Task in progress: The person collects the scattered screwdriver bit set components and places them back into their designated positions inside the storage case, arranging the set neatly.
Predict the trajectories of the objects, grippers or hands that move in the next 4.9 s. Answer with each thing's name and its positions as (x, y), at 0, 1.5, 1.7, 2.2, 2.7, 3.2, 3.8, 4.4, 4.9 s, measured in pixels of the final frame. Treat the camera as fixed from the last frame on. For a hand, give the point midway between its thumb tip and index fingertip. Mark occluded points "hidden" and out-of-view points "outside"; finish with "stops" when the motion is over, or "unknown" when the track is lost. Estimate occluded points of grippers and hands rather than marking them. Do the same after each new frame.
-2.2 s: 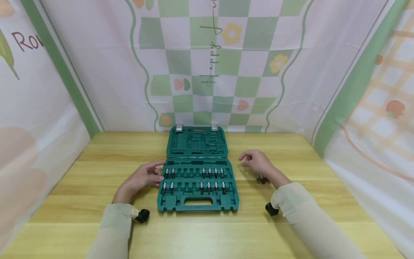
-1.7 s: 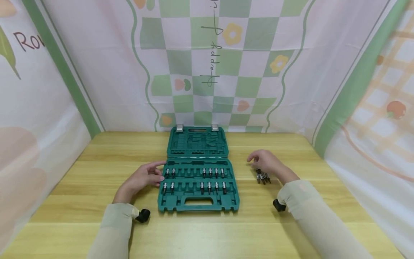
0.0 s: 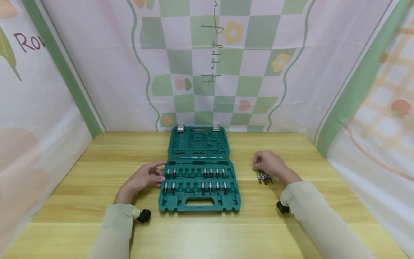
chrome socket screwdriver bit: (254, 167) (231, 160) (226, 161) (213, 162) (206, 166) (200, 172) stops
right hand: (262, 166) (238, 156) (234, 156) (222, 158) (214, 162) (208, 167) stops

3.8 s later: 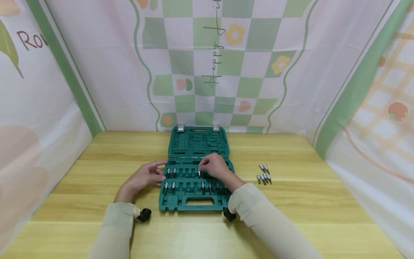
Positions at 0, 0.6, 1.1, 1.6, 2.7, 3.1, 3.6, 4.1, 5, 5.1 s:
right hand: (207, 168) (208, 169) (208, 169) (211, 166) (236, 160) (248, 160) (258, 161) (264, 161) (273, 166) (273, 166)

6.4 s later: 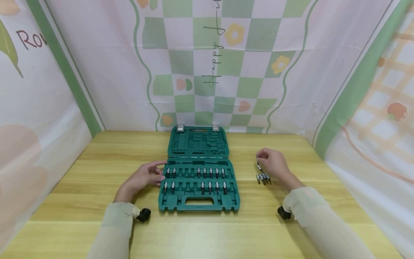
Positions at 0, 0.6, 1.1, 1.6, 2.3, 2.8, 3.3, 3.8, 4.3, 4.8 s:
chrome socket screwdriver bit: (257, 161) (249, 163) (244, 165) (237, 167) (226, 173) (220, 175) (213, 177) (207, 179) (200, 184) (196, 186)
right hand: (266, 158) (257, 160) (253, 162) (245, 164) (234, 170) (228, 172) (221, 174) (214, 176) (209, 179) (204, 181)

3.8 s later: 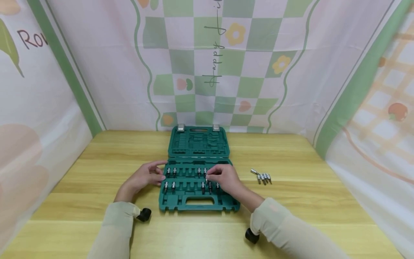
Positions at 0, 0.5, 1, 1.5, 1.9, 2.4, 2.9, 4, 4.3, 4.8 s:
chrome socket screwdriver bit: (207, 179) (201, 184) (196, 186) stops
right hand: (215, 175) (209, 179) (205, 181) (204, 182) (204, 183) (204, 181) (212, 173) (240, 161) (247, 161) (255, 166)

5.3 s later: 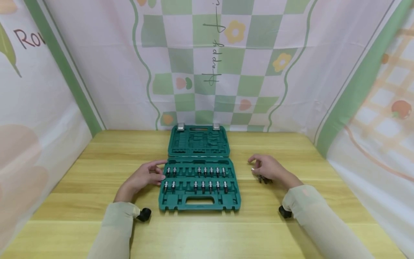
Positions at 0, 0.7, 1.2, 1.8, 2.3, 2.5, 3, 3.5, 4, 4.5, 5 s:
chrome socket screwdriver bit: (254, 170) (252, 163) (247, 159) (238, 159) (230, 160) (227, 160) (220, 162) (212, 165) (203, 168) (196, 171) (193, 171)
right hand: (259, 167) (259, 161) (254, 157) (245, 156) (237, 157) (235, 157) (228, 159) (220, 163) (212, 165) (204, 169) (201, 168)

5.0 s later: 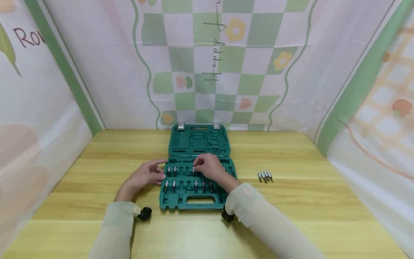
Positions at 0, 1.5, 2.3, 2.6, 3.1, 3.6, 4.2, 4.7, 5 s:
right hand: (202, 167) (202, 166) (201, 163) (204, 162) (217, 158) (229, 158) (243, 159) (255, 163) (262, 165)

